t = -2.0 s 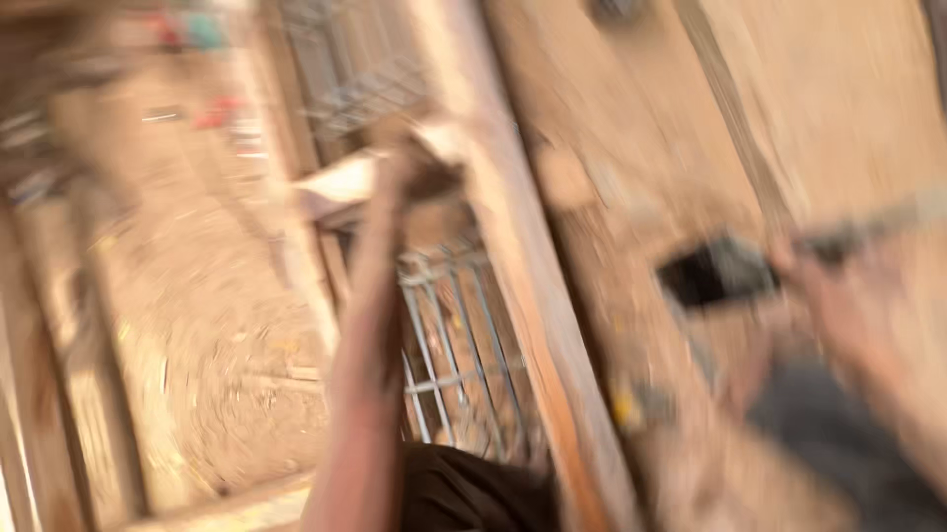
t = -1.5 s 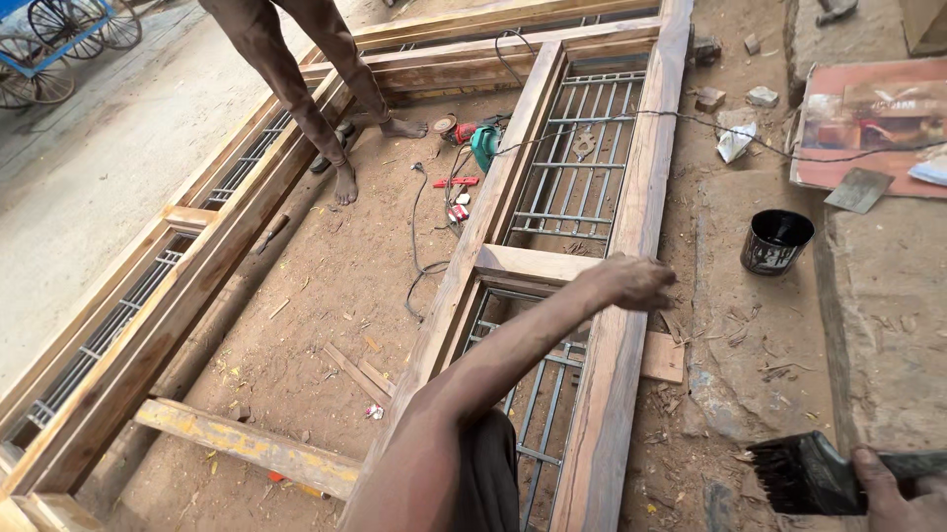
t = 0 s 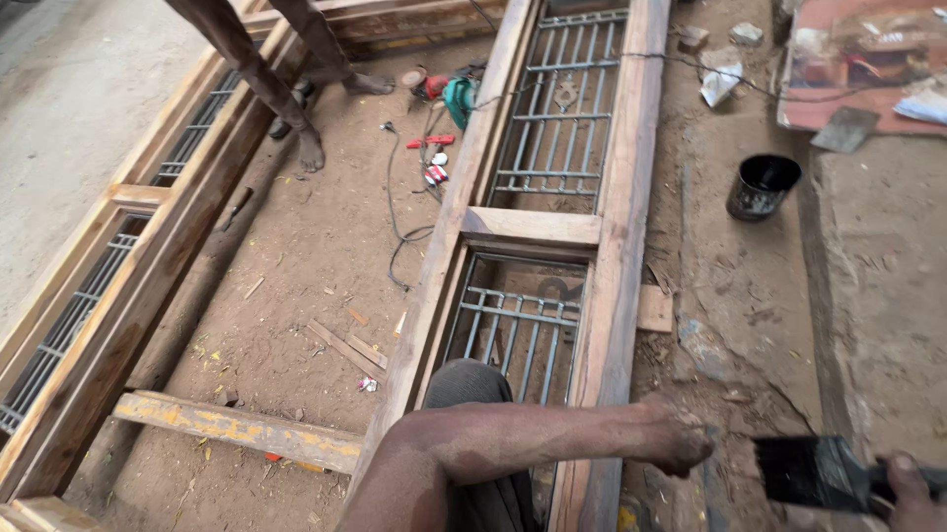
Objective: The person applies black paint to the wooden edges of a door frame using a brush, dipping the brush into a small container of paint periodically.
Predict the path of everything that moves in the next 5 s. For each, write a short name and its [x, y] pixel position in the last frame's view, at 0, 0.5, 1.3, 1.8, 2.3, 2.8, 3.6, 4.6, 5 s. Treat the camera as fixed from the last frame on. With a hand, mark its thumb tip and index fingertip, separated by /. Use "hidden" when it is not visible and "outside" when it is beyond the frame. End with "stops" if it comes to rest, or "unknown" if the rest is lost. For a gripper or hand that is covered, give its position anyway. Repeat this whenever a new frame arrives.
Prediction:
paint brush with black bristles: [858, 479] [845, 451] outside [681, 466] [651, 517] outside [649, 484] [665, 458] [658, 498]
left hand: [677, 464]/[669, 442] [635, 322]/[625, 310] [604, 341]/[574, 329] [615, 340]/[584, 328] [615, 340]/[581, 332] [609, 340]/[573, 330] [617, 341]/[581, 331] stops
right hand: [921, 457]/[912, 484] [858, 455]/[868, 461] outside [694, 463]/[694, 467] [655, 513]/[663, 517] outside [659, 479]/[658, 483] [673, 459]/[671, 465] [665, 523]/[667, 519]

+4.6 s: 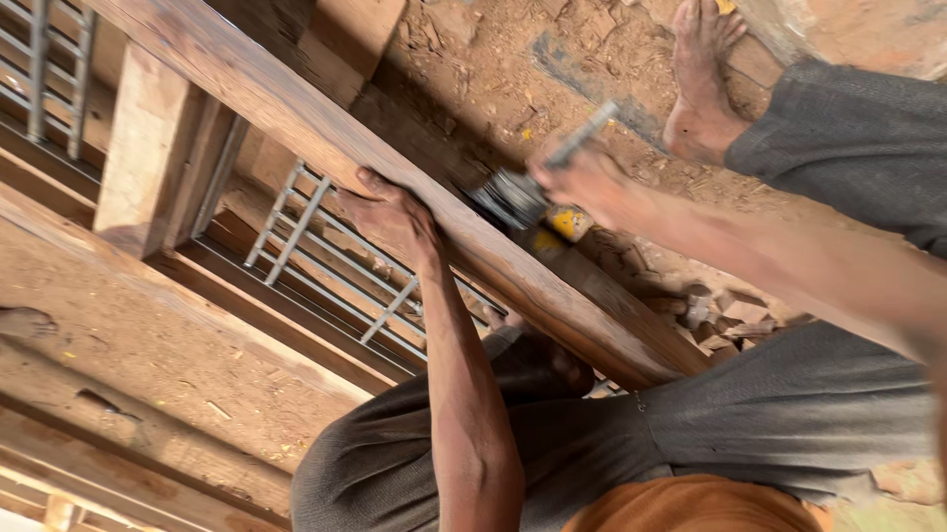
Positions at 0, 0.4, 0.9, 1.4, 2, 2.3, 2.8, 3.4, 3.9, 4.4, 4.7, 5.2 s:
paint brush with black bristles: [533, 183] [566, 209] [658, 258] [581, 177] [585, 170] [691, 284] [676, 280] [676, 275] [631, 222] [551, 171] [685, 272] [575, 200]
right hand: [538, 175]/[543, 180] [589, 222]/[588, 214] [643, 240]/[644, 245] [588, 178]/[589, 183] [598, 171]/[596, 180] [624, 246]/[626, 250] [646, 247]/[648, 247] [663, 257]/[664, 247] [632, 223]/[634, 219] [567, 183]/[577, 185] [637, 245]/[642, 242] [576, 162]/[576, 163]

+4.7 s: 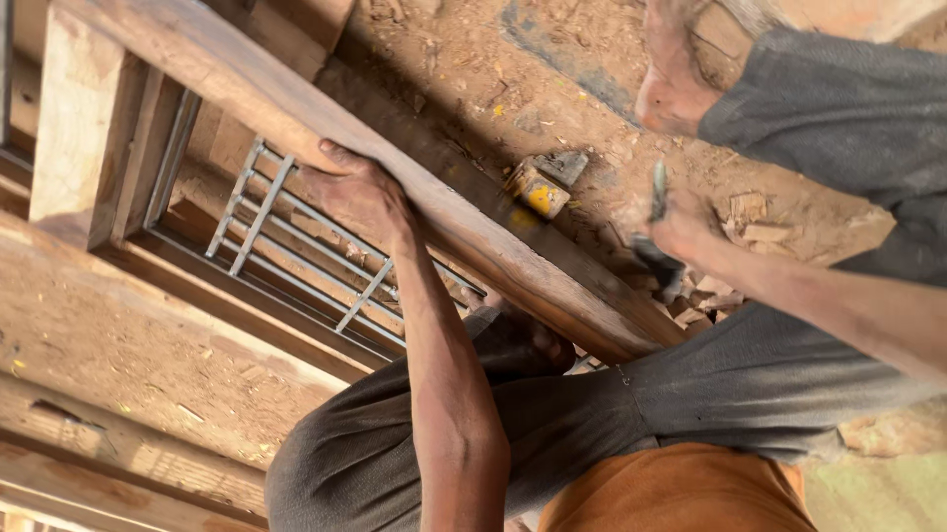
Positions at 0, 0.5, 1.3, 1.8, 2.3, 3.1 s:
paint brush with black bristles: [658, 239] [548, 170] [508, 93] outside outside outside
left hand: [322, 141]/[301, 163] [321, 138]/[302, 158] [150, 101]/[163, 114] outside outside/[38, 27] outside/[41, 28]
right hand: [611, 214]/[616, 211] [548, 129]/[548, 130] [498, 68]/[503, 62] outside outside outside

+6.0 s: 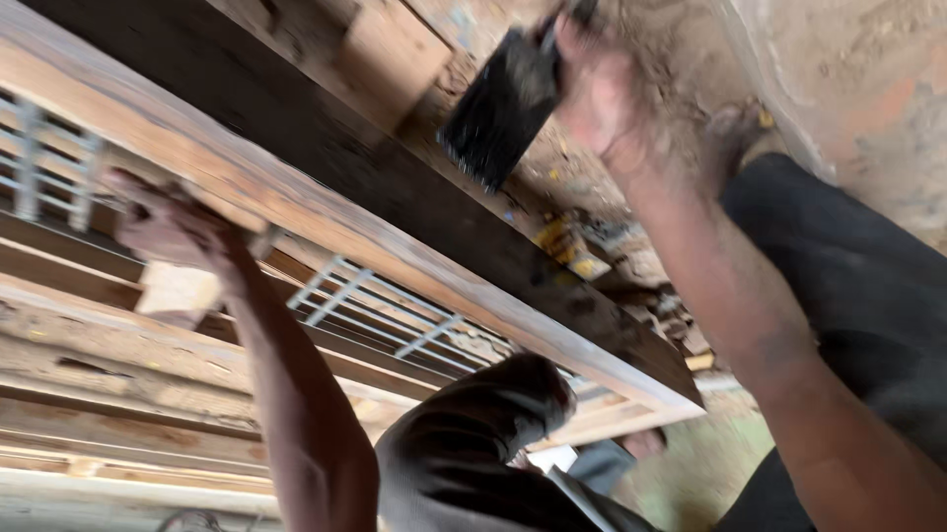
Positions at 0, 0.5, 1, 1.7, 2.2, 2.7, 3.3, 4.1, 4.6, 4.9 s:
paint brush with black bristles: [530, 77] [642, 295] [661, 314] [672, 340] [729, 370] [717, 359] [709, 343] [727, 385] [683, 328] [733, 382]
right hand: [552, 30]/[547, 25] [654, 275]/[658, 273] [658, 301]/[663, 300] [683, 317]/[684, 317] [726, 340]/[726, 343] [735, 337]/[728, 338] [726, 335]/[720, 340] [719, 374]/[719, 373] [703, 344]/[702, 337] [734, 375]/[733, 372]

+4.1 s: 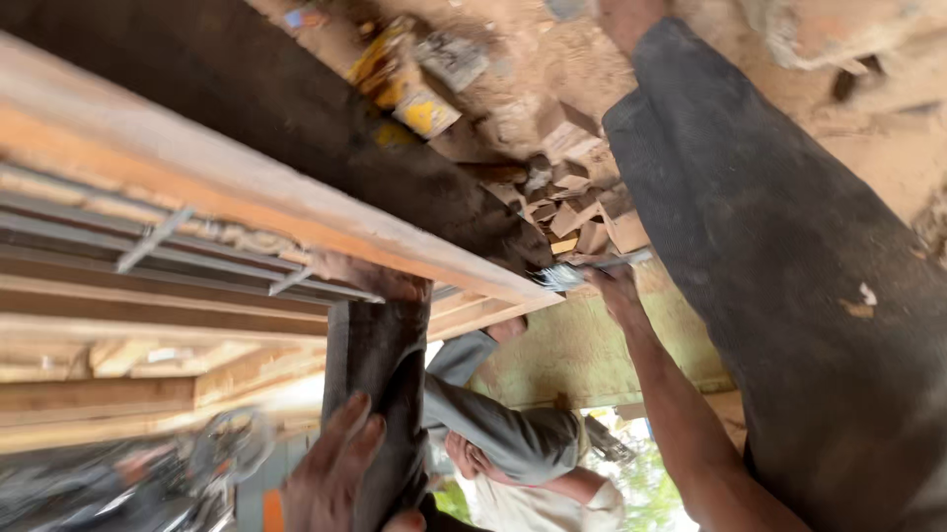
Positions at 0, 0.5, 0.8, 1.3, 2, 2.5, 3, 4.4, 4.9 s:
paint brush with black bristles: [586, 270] [545, 206] [593, 267] [541, 235] [580, 272] [569, 199] [552, 223] [416, 97] [508, 204]
left hand: [412, 502]/[373, 418] [436, 498]/[386, 414] [449, 484]/[402, 410] [456, 486]/[408, 408] [436, 464]/[389, 401] [404, 454]/[380, 405] [381, 455]/[376, 420] [570, 478]/[528, 398] [609, 521]/[560, 429]
right hand: [579, 259]/[579, 257] [567, 227]/[566, 217] [594, 260]/[594, 257] [555, 228]/[559, 222] [594, 252]/[596, 249] [583, 201]/[579, 200] [589, 207]/[579, 207] [460, 102]/[456, 94] [471, 135]/[493, 134]

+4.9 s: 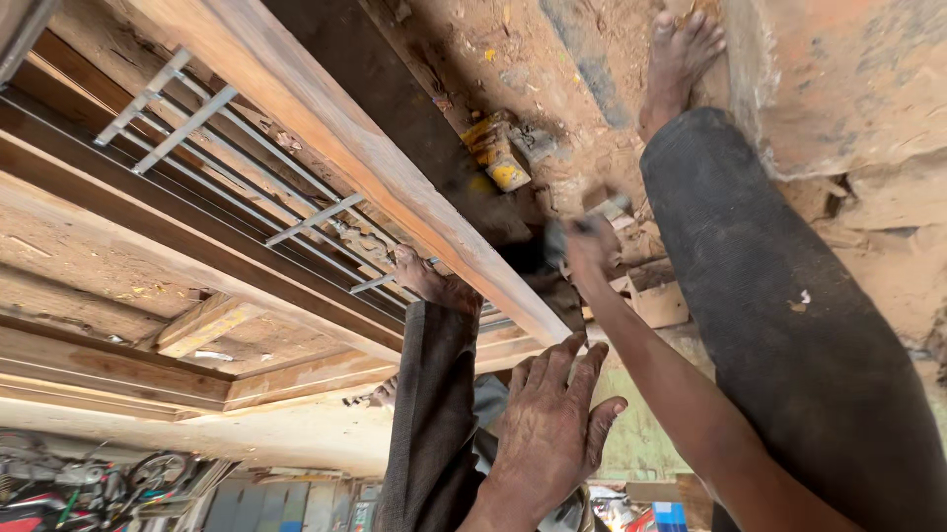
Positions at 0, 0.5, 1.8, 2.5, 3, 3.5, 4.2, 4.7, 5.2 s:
paint brush with black bristles: [565, 241] [550, 197] [527, 167] outside outside hidden hidden hidden outside
left hand: [622, 401]/[597, 344] [624, 422]/[597, 359] [595, 362]/[587, 328] unknown
right hand: [547, 187]/[562, 190] [552, 168]/[555, 166] [558, 130]/[567, 118] outside outside unknown

